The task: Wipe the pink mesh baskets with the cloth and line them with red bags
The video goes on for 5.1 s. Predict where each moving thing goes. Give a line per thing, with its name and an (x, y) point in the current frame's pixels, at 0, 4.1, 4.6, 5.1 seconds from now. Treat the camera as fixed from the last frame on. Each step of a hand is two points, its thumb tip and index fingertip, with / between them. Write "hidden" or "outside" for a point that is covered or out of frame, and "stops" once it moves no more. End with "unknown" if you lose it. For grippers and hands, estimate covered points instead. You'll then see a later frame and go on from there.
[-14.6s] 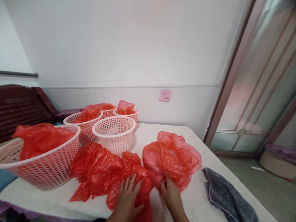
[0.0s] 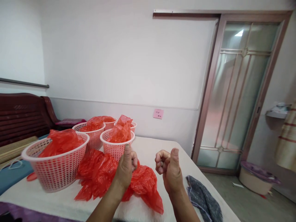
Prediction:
crumpled red plastic bag: (144, 184) (137, 175) (134, 176) (130, 174)
left hand: (125, 145)/(135, 166) (113, 144)/(113, 145) (115, 142)/(114, 142) (116, 147)/(114, 149)
right hand: (176, 149)/(157, 162) (143, 181)/(149, 169) (137, 188)/(141, 177) (132, 187)/(134, 176)

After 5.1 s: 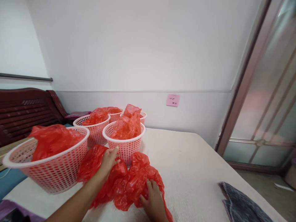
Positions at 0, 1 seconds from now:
left hand: (119, 146)/(118, 148) (114, 194)/(113, 182)

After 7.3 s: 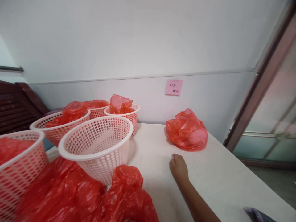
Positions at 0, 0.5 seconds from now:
pink mesh basket: (98, 150) (107, 149)
right hand: (173, 158)/(172, 154) (104, 170)/(99, 156)

